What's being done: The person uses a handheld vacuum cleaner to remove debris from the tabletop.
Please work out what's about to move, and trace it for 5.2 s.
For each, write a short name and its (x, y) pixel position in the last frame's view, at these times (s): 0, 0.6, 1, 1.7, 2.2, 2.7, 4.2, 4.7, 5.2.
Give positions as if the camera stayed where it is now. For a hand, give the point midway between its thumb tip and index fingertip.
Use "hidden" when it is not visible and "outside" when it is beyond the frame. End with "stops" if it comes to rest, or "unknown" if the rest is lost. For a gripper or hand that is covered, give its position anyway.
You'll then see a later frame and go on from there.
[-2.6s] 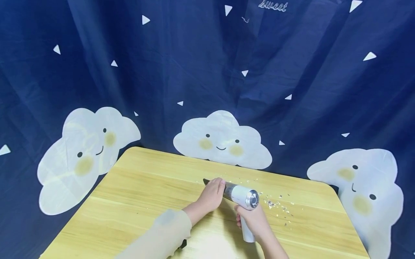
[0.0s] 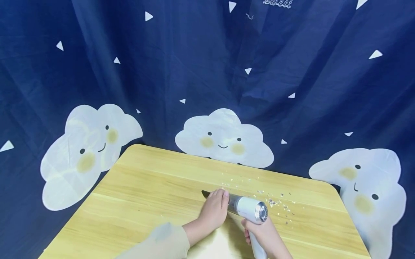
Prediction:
white handheld vacuum cleaner: (246, 208) (255, 215) (263, 217) (264, 216) (262, 214) (266, 215) (263, 209) (259, 204) (253, 199)
left hand: (228, 197) (235, 202) (242, 203) (244, 202) (242, 201) (246, 201) (246, 195) (243, 189) (239, 185)
right hand: (241, 223) (251, 227) (259, 230) (260, 227) (258, 225) (262, 225) (259, 220) (253, 215) (247, 209)

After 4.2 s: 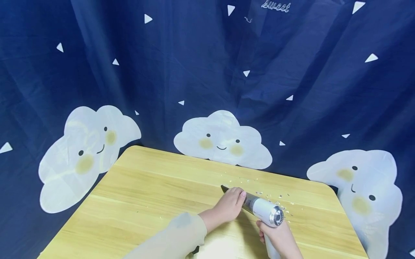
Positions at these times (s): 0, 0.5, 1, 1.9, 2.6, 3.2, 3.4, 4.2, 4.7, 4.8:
white handheld vacuum cleaner: (262, 210) (257, 205) (252, 200) (256, 199) (264, 205) (270, 211) (271, 212) (281, 224) (290, 234) (291, 234)
left hand: (245, 196) (242, 190) (238, 186) (243, 183) (249, 191) (253, 196) (253, 199) (259, 211) (266, 218) (266, 218)
right hand: (258, 221) (252, 216) (246, 210) (250, 210) (259, 216) (265, 223) (267, 225) (278, 236) (289, 246) (289, 246)

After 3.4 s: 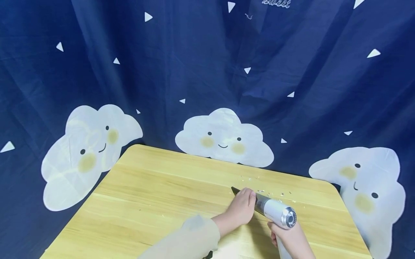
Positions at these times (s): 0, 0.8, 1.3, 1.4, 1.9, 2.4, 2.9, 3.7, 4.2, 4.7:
white handheld vacuum cleaner: (273, 210) (282, 221) (292, 231) (293, 232) (297, 233) (296, 232) (289, 227) (287, 223) (287, 221) (286, 219)
left hand: (255, 197) (261, 209) (267, 215) (268, 216) (273, 219) (273, 217) (267, 211) (267, 206) (269, 204) (269, 202)
right hand: (269, 223) (280, 234) (291, 244) (292, 244) unknown

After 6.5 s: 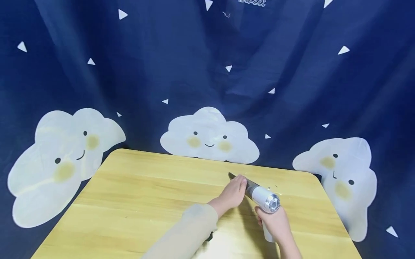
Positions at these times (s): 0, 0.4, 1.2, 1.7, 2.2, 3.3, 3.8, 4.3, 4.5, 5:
white handheld vacuum cleaner: (260, 196) (260, 196) (264, 198) (266, 199) (268, 200) (274, 204) (281, 210) (285, 215) (285, 217) (287, 220)
left hand: (246, 182) (246, 180) (250, 181) (253, 181) (256, 183) (262, 185) (266, 193) (267, 198) (268, 200) (267, 203)
right hand: (257, 208) (255, 208) (259, 211) (261, 213) (263, 214) (270, 217) (277, 223) (280, 228) (281, 230) (282, 234)

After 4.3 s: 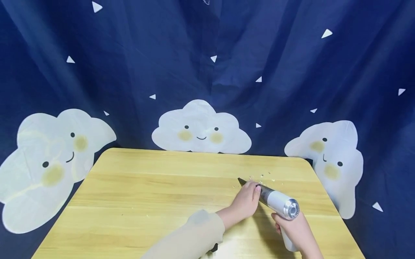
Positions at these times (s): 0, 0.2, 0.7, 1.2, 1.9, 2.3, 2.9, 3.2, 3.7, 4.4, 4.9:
white handheld vacuum cleaner: (277, 201) (277, 204) (279, 206) (282, 211) (295, 222) (298, 223) (300, 221) (300, 220) (301, 219) (295, 214) (294, 212)
left hand: (260, 186) (260, 189) (259, 191) (262, 195) (272, 204) (276, 204) (280, 203) (281, 201) (282, 200) (277, 196) (276, 193)
right hand: (273, 214) (274, 216) (275, 220) (279, 224) (293, 235) (297, 237) (301, 235) (302, 234) (303, 233) (296, 229) (293, 227)

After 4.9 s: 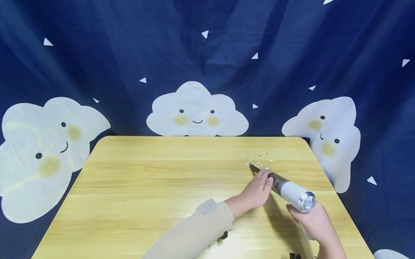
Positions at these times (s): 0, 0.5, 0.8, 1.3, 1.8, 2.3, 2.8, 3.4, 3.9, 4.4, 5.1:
white handheld vacuum cleaner: (290, 192) (287, 190) (284, 188) (282, 184) (282, 182) (286, 186) (290, 191) (292, 192) (290, 189) (288, 186) (290, 184)
left hand: (273, 175) (270, 173) (268, 172) (267, 168) (268, 165) (271, 170) (275, 173) (278, 173) (276, 171) (275, 167) (278, 164)
right hand: (289, 207) (285, 202) (283, 200) (281, 197) (280, 193) (285, 198) (290, 204) (292, 205) (289, 202) (286, 199) (288, 195)

